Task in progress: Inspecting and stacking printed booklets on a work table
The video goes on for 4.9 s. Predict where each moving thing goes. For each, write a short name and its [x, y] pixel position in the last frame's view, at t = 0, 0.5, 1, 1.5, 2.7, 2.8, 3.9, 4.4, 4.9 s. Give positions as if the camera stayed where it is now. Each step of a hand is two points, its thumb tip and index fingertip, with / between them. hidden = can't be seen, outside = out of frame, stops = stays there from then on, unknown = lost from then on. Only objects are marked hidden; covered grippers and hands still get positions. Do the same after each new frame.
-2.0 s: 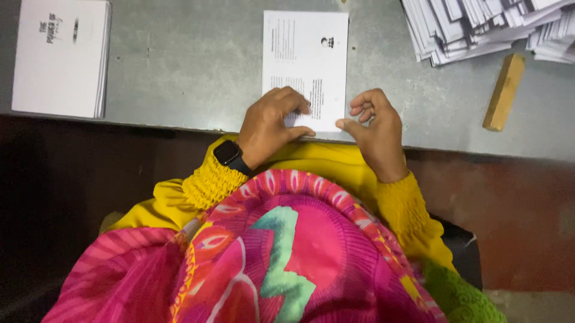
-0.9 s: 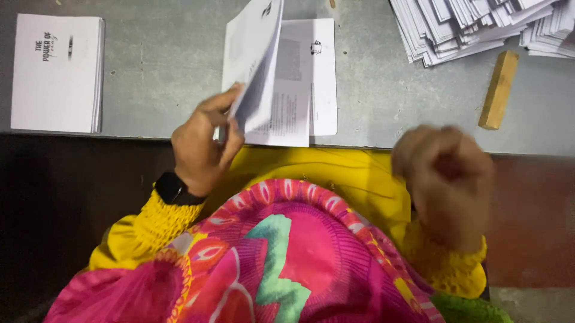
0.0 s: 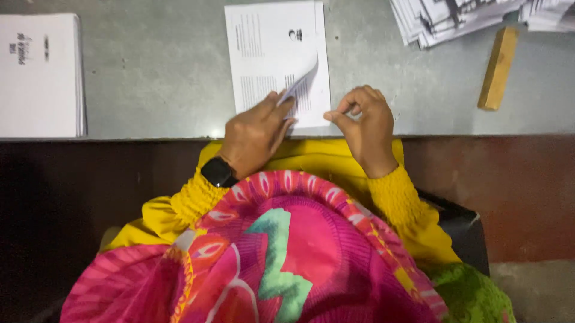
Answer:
white printed booklet: [278, 67] [278, 67] [278, 68] [280, 68] [276, 65] [276, 66] [271, 87] [280, 57] [278, 54]
left hand: [292, 121]/[294, 102] [287, 120]/[284, 108] [293, 131]/[286, 113] [272, 108]/[272, 104] [278, 118]/[279, 112] [281, 124]/[278, 108] [255, 160]/[259, 135] [263, 96]/[291, 86] [276, 119]/[273, 97]
right hand: [326, 115]/[342, 114] [331, 111]/[347, 109] [314, 113]/[334, 112] [333, 99]/[345, 109] [319, 121]/[334, 119] [312, 120]/[330, 119] outside/[396, 322] [322, 113]/[333, 110] [295, 107]/[313, 108]

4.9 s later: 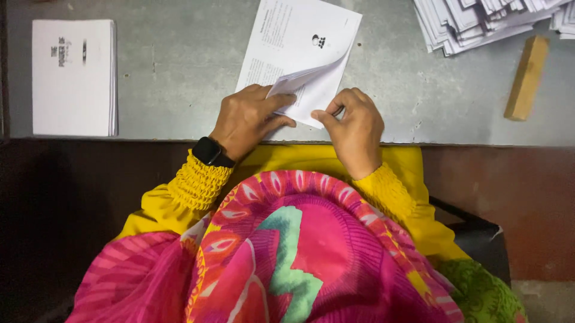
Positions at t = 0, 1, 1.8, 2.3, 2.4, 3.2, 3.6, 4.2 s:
white printed booklet: [298, 61] [290, 54] [281, 75] [288, 68] [293, 65] [296, 70] stops
left hand: [294, 124]/[292, 102] [251, 81]/[253, 79] [262, 129]/[259, 129] [247, 101]/[245, 108] [260, 95]/[256, 102] [281, 113]/[281, 108] [284, 123]/[277, 114] [273, 103]/[269, 104]
right hand: [313, 113]/[331, 114] [359, 103]/[365, 103] [320, 121]/[323, 121] [332, 116]/[337, 115] [325, 119]/[332, 118] [317, 116]/[330, 123] [330, 113]/[340, 123] [340, 111]/[347, 124]

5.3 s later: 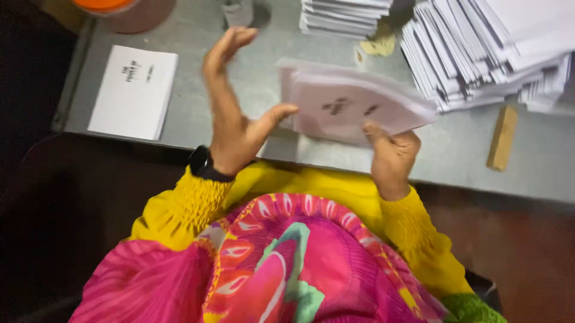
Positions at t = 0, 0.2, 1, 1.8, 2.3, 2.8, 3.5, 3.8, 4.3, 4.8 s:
white printed booklet: [352, 106] [347, 99] [348, 115] [152, 68] [111, 83] [119, 89] [135, 87] stops
white printed booklet: [532, 22] [532, 22] [532, 22] [532, 22] [532, 22] [532, 22] [532, 22] [532, 22] outside outside
left hand: [297, 109]/[247, 51] [302, 111]/[295, 86] [310, 121]/[306, 105] [177, 100]/[169, 101] [125, 133]/[119, 127] [125, 134]/[120, 129] [176, 113]/[172, 99] [244, 104]/[246, 91] [474, 57]/[526, 5] [510, 14]/[512, 3]
right hand: [364, 124]/[376, 141] [357, 122]/[369, 110] [338, 133]/[355, 118] [221, 104]/[230, 96] [160, 87]/[168, 82] [162, 88]/[174, 84] [483, 23]/[486, 11] outside [546, 57]/[566, 28] [550, 75]/[552, 45]

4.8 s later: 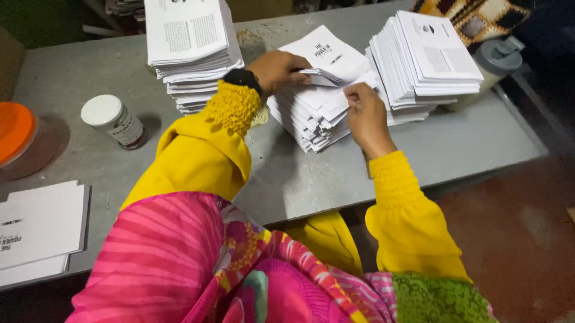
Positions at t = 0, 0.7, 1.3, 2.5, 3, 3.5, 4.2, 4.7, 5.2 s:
white printed booklet: [323, 56] [314, 71] [285, 154] [238, 174] [235, 172] [243, 174] [242, 178] [245, 179] [237, 179]
left hand: [309, 83]/[310, 75] [289, 107]/[302, 92] [233, 221]/[226, 201] [217, 218]/[205, 195] [207, 215]/[192, 202] [223, 232]/[218, 209] [228, 227]/[207, 199] [227, 229]/[218, 204] [225, 225]/[202, 197]
right hand: [356, 111]/[345, 93] [357, 103]/[349, 95] [295, 180]/[298, 161] [261, 172]/[253, 169] [266, 170]/[254, 165] [266, 175]/[254, 171] [261, 178]/[252, 176] [266, 179]/[255, 175] [259, 170]/[251, 175]

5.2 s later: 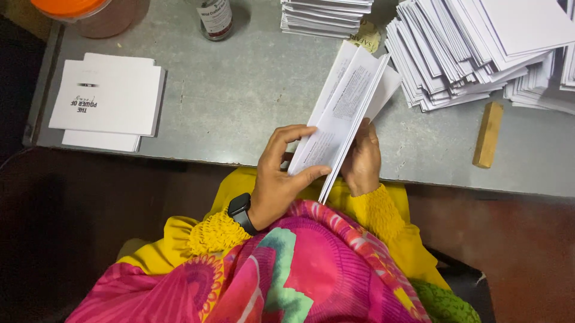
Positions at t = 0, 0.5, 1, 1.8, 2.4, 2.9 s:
white printed booklet: [346, 119] [347, 116] [323, 125] [307, 125] [314, 120] [315, 131]
left hand: [329, 171]/[313, 131] [301, 147]/[295, 131] [287, 138]/[277, 121] [262, 134]/[256, 115] [298, 148]/[293, 127] [316, 162]/[310, 143]
right hand: [367, 115]/[354, 117] [378, 111]/[361, 107] [321, 136]/[336, 122] [328, 144]/[342, 119] [309, 138]/[315, 124] [317, 142]/[320, 134]

